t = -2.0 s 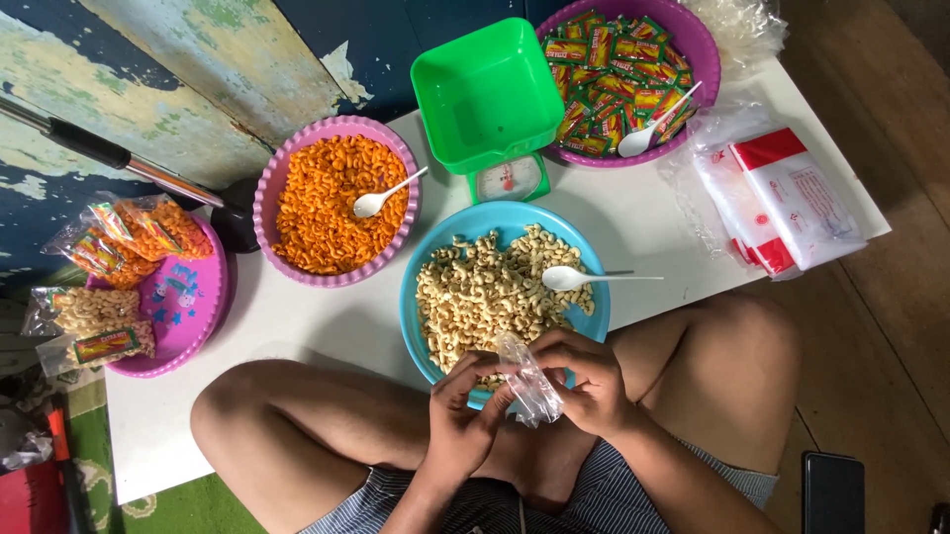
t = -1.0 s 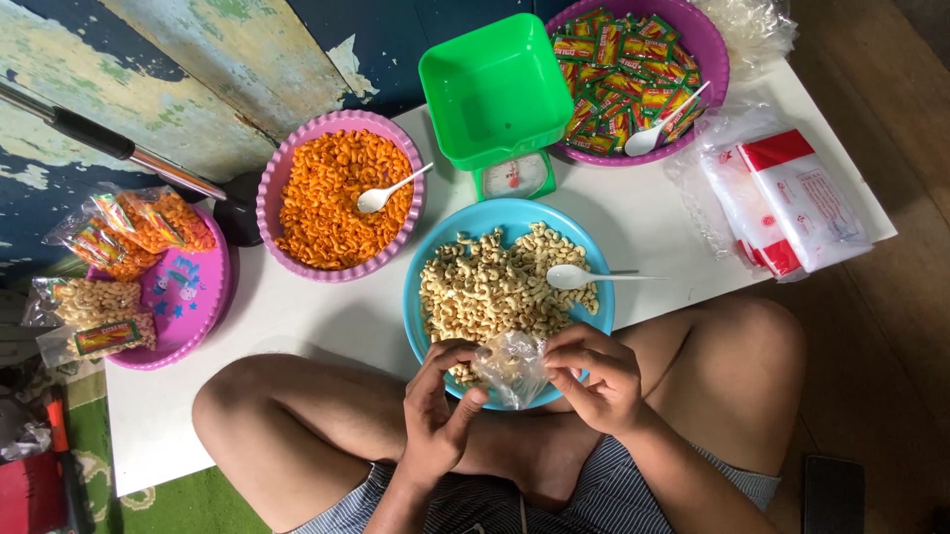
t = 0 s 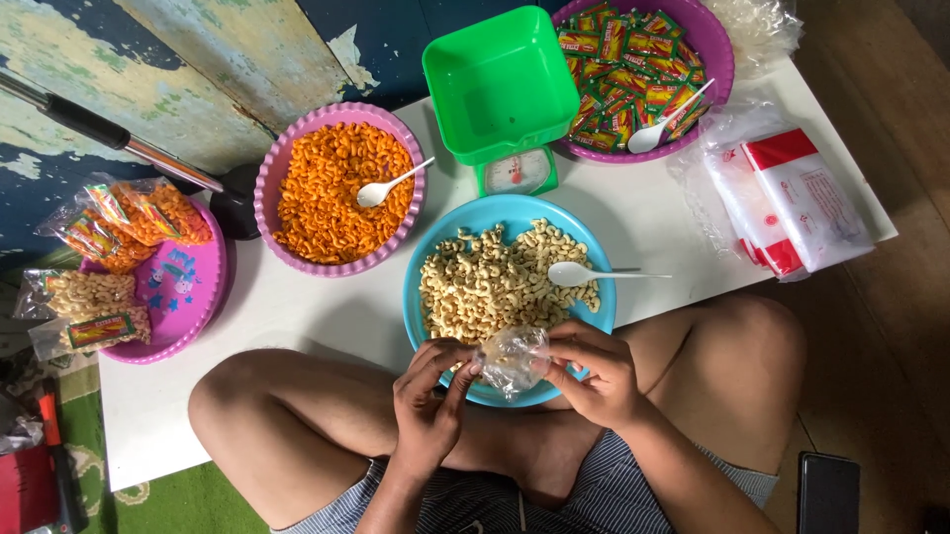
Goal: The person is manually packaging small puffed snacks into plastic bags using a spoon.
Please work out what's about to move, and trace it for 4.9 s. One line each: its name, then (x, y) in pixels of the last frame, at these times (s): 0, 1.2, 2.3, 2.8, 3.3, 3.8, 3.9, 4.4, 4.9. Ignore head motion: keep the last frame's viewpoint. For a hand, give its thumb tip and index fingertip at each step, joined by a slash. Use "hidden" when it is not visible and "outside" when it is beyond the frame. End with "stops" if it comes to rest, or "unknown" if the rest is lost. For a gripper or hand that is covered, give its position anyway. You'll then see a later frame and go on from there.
small clear plastic bag: (512, 360) (417, 295) (441, 268) (444, 270) stops
white plastic spoon: (598, 274) (591, 276) (562, 291) (568, 287) (565, 287) (561, 291) (563, 290) (567, 290) (580, 278)
left hand: (479, 365)/(478, 356) (387, 304)/(387, 300) (404, 273)/(409, 267) stops
right hand: (534, 364)/(533, 348) (631, 275)/(641, 262) (573, 290)/(567, 283) (580, 286)/(580, 279) (584, 286)/(586, 278) (589, 285)/(589, 277) (590, 287)/(590, 278) (597, 287)/(597, 278) (622, 274)/(625, 260)

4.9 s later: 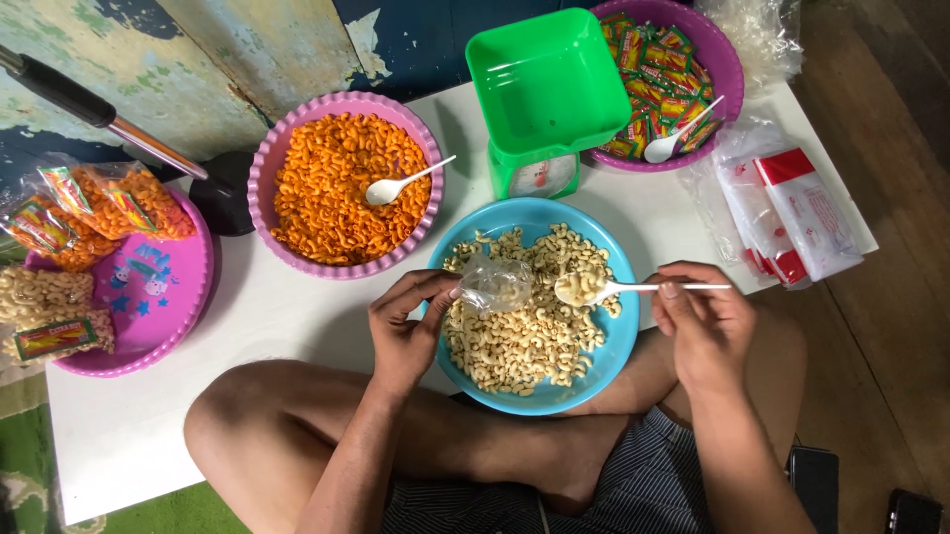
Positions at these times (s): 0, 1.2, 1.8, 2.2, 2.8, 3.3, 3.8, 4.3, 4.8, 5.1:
white plastic spoon: (628, 288) (542, 290) (507, 308) (502, 302) (579, 299) (585, 316) (569, 310) (645, 267) (616, 279) (600, 281)
right hand: (665, 284)/(666, 270) (566, 286)/(550, 276) (532, 313)/(486, 314) (552, 313)/(501, 325) (617, 312)/(609, 302) (609, 320)/(600, 312) (589, 317)/(580, 312) (661, 267)/(655, 262) (630, 278)/(625, 270) (610, 277)/(604, 270)

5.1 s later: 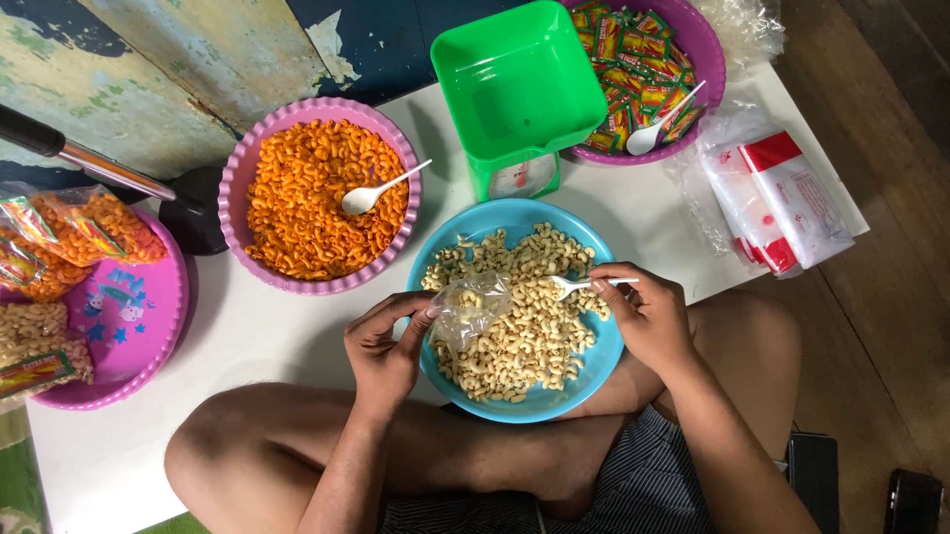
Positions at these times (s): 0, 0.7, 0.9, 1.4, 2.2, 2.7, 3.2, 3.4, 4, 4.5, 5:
small clear plastic bag: (471, 309) (475, 309) (475, 308) (477, 311) (477, 318) (472, 318) (479, 323) (480, 331) (483, 343) (465, 318) (460, 311)
white plastic spoon: (585, 283) (595, 287) (589, 289) (608, 276) (517, 308) (490, 328) (486, 345) (489, 350) (494, 358) (579, 307) (625, 310)
left hand: (431, 302)/(436, 299) (436, 303)/(443, 301) (435, 303)/(444, 301) (439, 303)/(446, 299) (444, 304)/(451, 300) (439, 305)/(447, 298) (441, 313)/(444, 307) (445, 321)/(444, 313) (450, 330)/(451, 322) (432, 316)/(433, 310) (435, 300)/(431, 292)
right hand: (595, 279)/(588, 273) (622, 278)/(619, 269) (619, 281)/(614, 272) (641, 264)/(640, 250) (544, 307)/(519, 304) (534, 333)/(475, 343) (521, 366)/(484, 383) (527, 425)/(513, 383) (526, 419)/(523, 409) (642, 368)/(632, 361) (641, 307)/(651, 293)

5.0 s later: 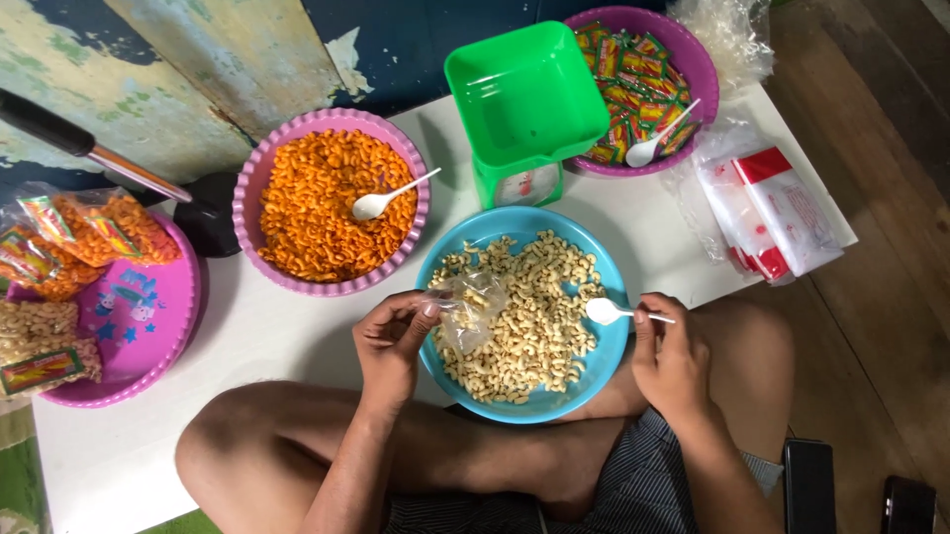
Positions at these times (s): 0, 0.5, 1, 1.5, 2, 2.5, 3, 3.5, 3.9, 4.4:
small clear plastic bag: (468, 310) (468, 311) (469, 310) (469, 309) (471, 312) (484, 317) (491, 323) (497, 333) stops
white plastic spoon: (625, 313) (627, 320) (613, 320) (616, 321) (611, 321) (617, 316) (637, 304) (592, 310) (556, 321) (532, 338)
left hand: (444, 299)/(440, 292) (438, 305)/(432, 300) (441, 305)/(433, 299) (439, 304)/(433, 300) (442, 305)/(436, 300) (454, 312)/(451, 307) (461, 316)/(458, 309) (474, 321)/(471, 316) stops
right hand: (640, 310)/(649, 296) (641, 318)/(645, 303) (624, 317)/(627, 304) (635, 313)/(639, 301) (637, 312)/(641, 301) (646, 310)/(653, 297) (681, 297)/(694, 280) (612, 308)/(627, 291) (570, 321)/(573, 310) (563, 350)/(551, 349)

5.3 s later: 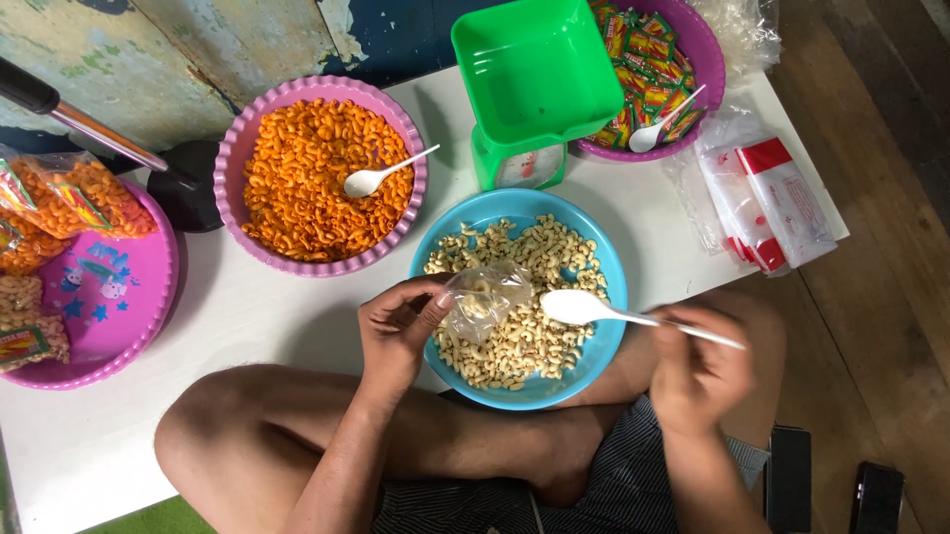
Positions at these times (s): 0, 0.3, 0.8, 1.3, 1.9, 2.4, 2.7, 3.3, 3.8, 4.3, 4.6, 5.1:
white plastic spoon: (626, 317) (538, 347) (597, 314) (623, 305) (612, 306) (609, 307) (609, 308) (607, 309) (624, 308) (611, 285) (598, 288) (587, 302)
right hand: (665, 325)/(683, 313) (551, 344)/(543, 338) (607, 317)/(604, 315) (629, 304)/(626, 298) (625, 303)/(626, 295) (631, 301)/(633, 292) (631, 300)/(634, 290) (630, 300)/(631, 292) (654, 304)/(661, 288) (648, 286)/(651, 274) (624, 295)/(633, 280) (603, 313)/(603, 306)

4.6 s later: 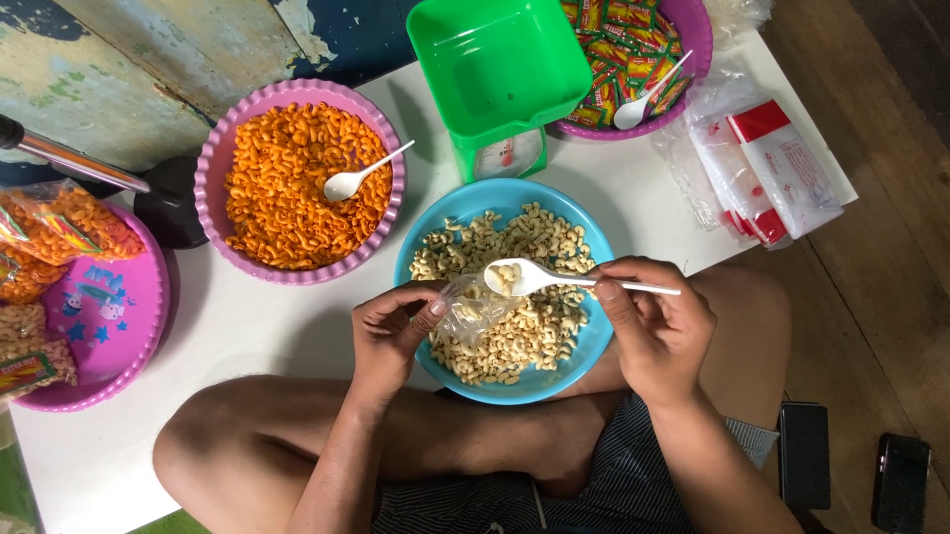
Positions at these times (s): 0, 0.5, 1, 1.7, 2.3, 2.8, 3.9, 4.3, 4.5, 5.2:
small clear plastic bag: (473, 307) (474, 308) (476, 311) (472, 315) (464, 313) (494, 346) (515, 342) (522, 337) (514, 332) (496, 312)
white plastic spoon: (568, 280) (549, 299) (525, 317) (542, 321) (576, 295) (582, 290) stops
left hand: (442, 305)/(439, 299) (443, 304)/(442, 298) (443, 303)/(442, 297) (446, 308)/(446, 298) (427, 295)/(429, 292) (472, 322)/(471, 318) (512, 346)/(512, 334) (496, 335)/(495, 334) (487, 334)/(486, 328) (464, 316)/(462, 309)
right hand: (599, 285)/(607, 269) (572, 307)/(570, 301) (554, 325)/(536, 330) (592, 373)/(593, 369) (604, 280)/(616, 272) (552, 345)/(546, 312) (554, 339)/(542, 344) (562, 335)/(555, 338) (555, 333)/(554, 323) (533, 328)/(533, 326)

